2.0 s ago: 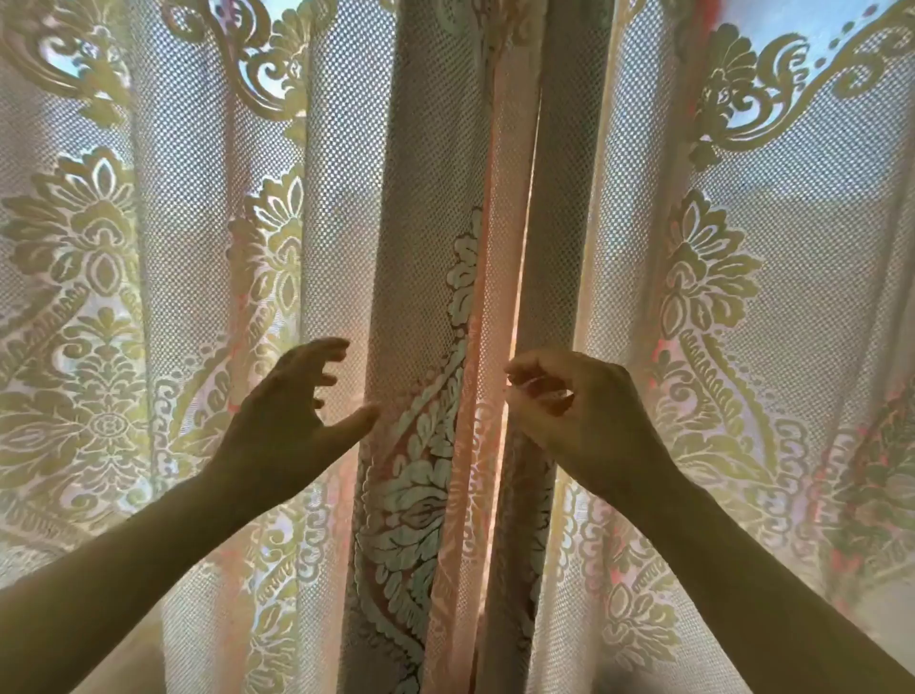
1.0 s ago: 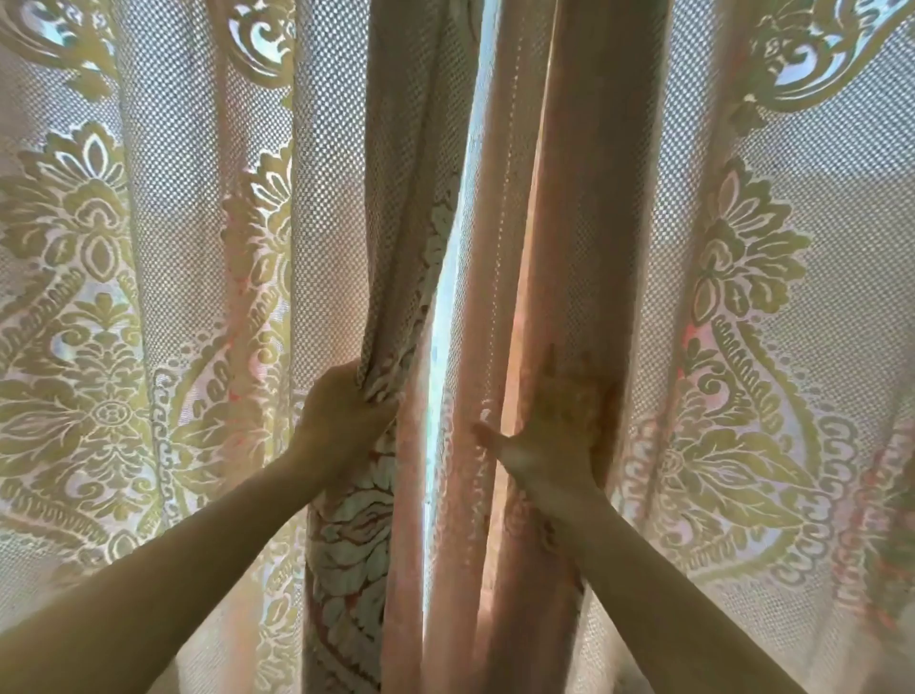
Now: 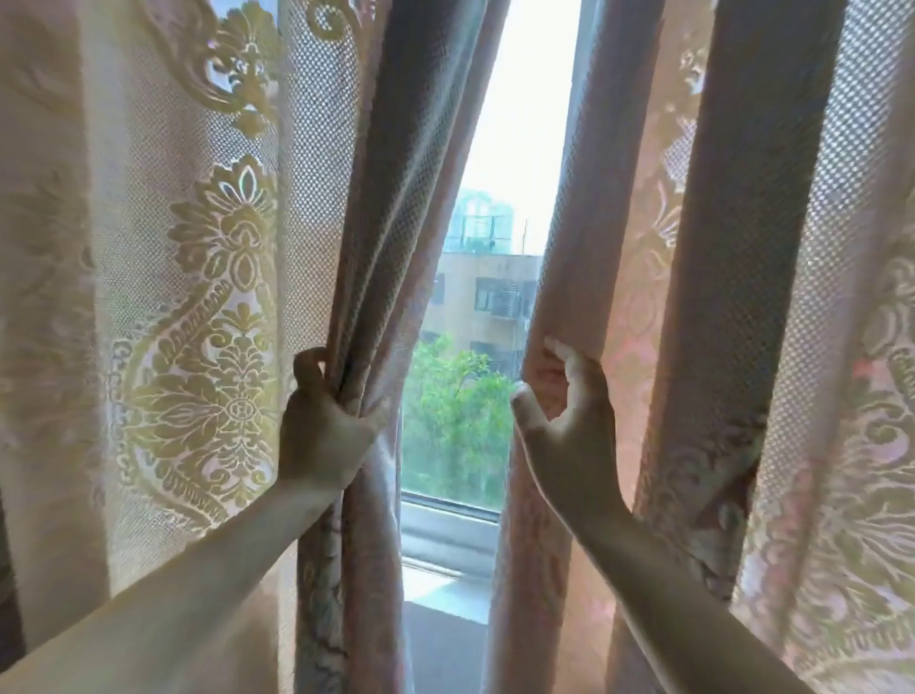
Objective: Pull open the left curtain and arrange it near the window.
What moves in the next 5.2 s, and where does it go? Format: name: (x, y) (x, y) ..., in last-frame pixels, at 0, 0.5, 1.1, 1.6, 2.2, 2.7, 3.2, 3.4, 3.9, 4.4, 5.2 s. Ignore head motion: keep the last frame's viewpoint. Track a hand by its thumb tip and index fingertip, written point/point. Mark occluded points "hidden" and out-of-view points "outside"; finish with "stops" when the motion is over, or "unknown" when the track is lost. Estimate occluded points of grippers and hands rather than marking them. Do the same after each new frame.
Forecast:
pink lace-patterned curtain: (229, 343) (134, 294) (150, 282) (36, 273) outside outside outside outside outside outside outside
pink lace-patterned curtain: (722, 343) (567, 489) stops
left hand: (388, 395)/(336, 352) (305, 396)/(275, 414) (267, 367)/(273, 362) (196, 345)/(200, 334) (26, 317)/(37, 301) outside outside outside outside outside outside
right hand: (519, 385)/(539, 341) (305, 244)/(412, 224) (286, 239)/(305, 236) (198, 219)/(235, 211) (22, 190)/(91, 185) outside/(36, 178) outside outside outside outside outside

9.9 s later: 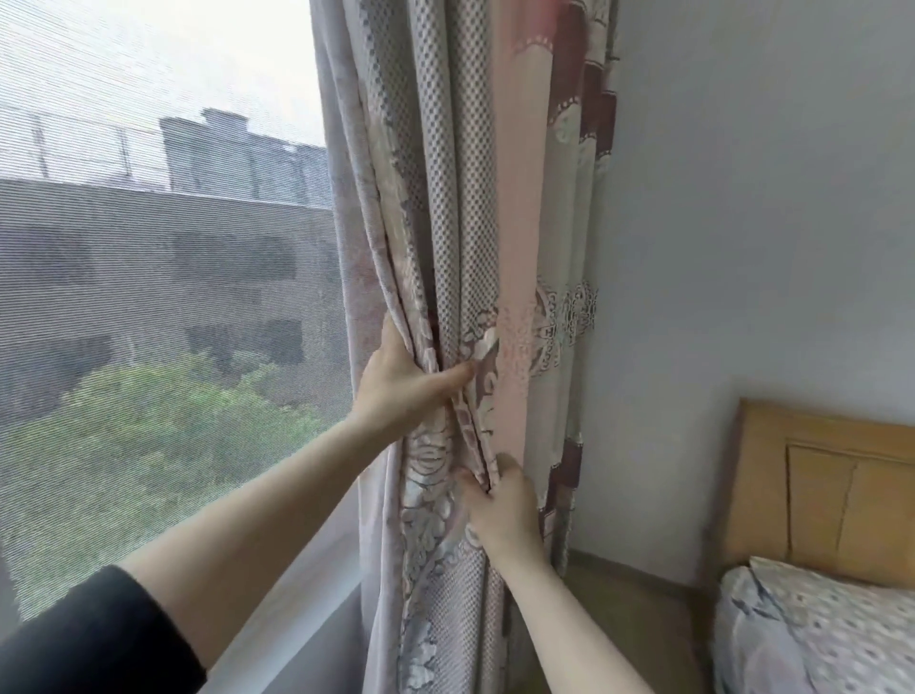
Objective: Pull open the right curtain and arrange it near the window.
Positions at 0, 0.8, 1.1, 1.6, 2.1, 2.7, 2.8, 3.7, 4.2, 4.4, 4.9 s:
pink lace-patterned curtain: (472, 329) (499, 295) (501, 290) (508, 279) (561, 284) (552, 289) (546, 288) (567, 269) (578, 269) stops
left hand: (484, 363)/(436, 312) (508, 300)/(510, 307) (534, 299)/(521, 286) (476, 277)/(399, 255) (542, 278)/(514, 270) (535, 270)/(530, 268) (531, 269)/(525, 266) (558, 261)/(553, 257) (568, 261)/(567, 257) (565, 261)/(567, 257) (565, 266)/(568, 268)
right hand: (455, 464)/(473, 475) (518, 369)/(509, 371) (523, 363)/(518, 369) (517, 357)/(514, 362) (528, 357)/(522, 353) (509, 361)/(533, 341) (506, 356)/(526, 341) (538, 339)/(548, 329) (547, 331)/(558, 318) stops

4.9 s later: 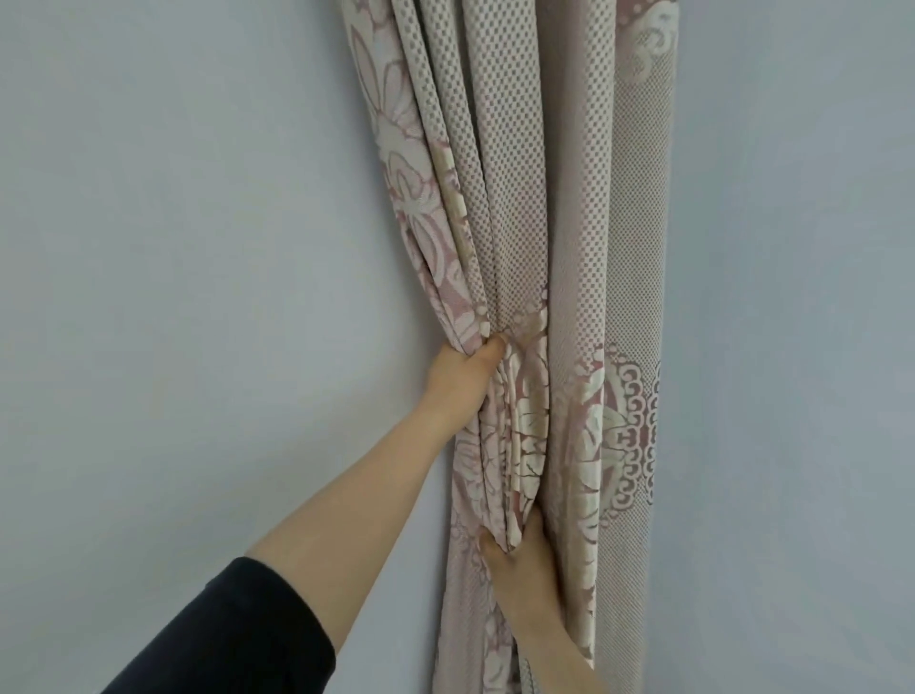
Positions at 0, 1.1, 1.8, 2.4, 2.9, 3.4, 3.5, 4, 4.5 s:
pink lace-patterned curtain: (555, 343) (524, 313) hidden (451, 115) (597, 199) (616, 230) (614, 229) (576, 229) hidden
left hand: (502, 331)/(508, 339) (426, 356)/(346, 288) unknown
right hand: (482, 527)/(514, 485) (375, 688)/(441, 554) unknown

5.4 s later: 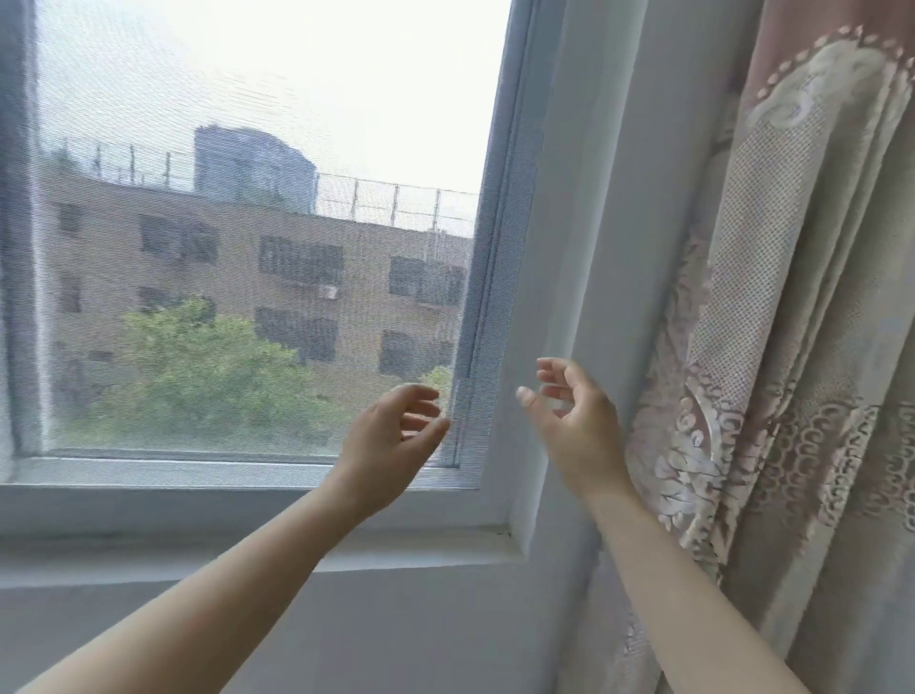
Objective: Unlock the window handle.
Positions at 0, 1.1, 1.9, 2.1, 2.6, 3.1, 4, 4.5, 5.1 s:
left hand: (446, 415)/(441, 397) outside outside outside outside outside outside outside outside
right hand: (523, 387)/(534, 362) outside outside outside outside outside outside outside outside

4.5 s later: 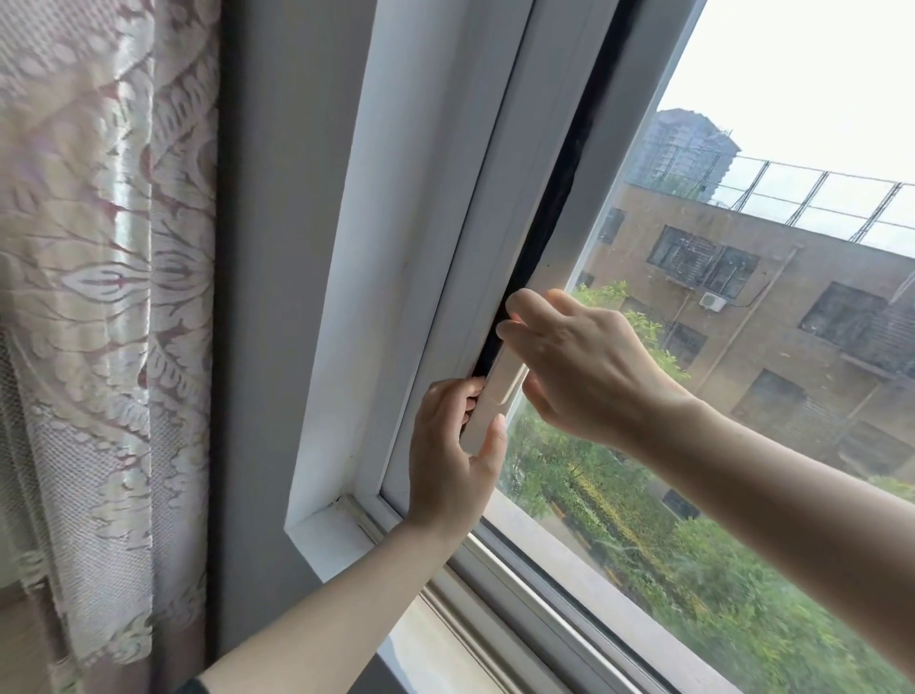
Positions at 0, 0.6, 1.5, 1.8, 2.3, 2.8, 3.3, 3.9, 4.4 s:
small cream window handle: (506, 376) (507, 368) (507, 368) (505, 375) (504, 376) (503, 378) (532, 426) (499, 388) (502, 395)
left hand: (498, 414)/(488, 386) (477, 408)/(459, 368) (491, 435)/(445, 366) (502, 434)/(446, 370) (510, 434)/(452, 375) (515, 437)/(456, 379) (517, 438)/(451, 373) (502, 447)/(455, 372) (495, 443)/(466, 378)
right hand: (534, 356)/(522, 347) (526, 355)/(519, 301) (487, 333)/(473, 263) (508, 393)/(510, 357) (512, 383)/(508, 356) (511, 373)/(512, 360) (539, 435)/(536, 418) (504, 379)/(506, 381) (510, 402)/(515, 386)

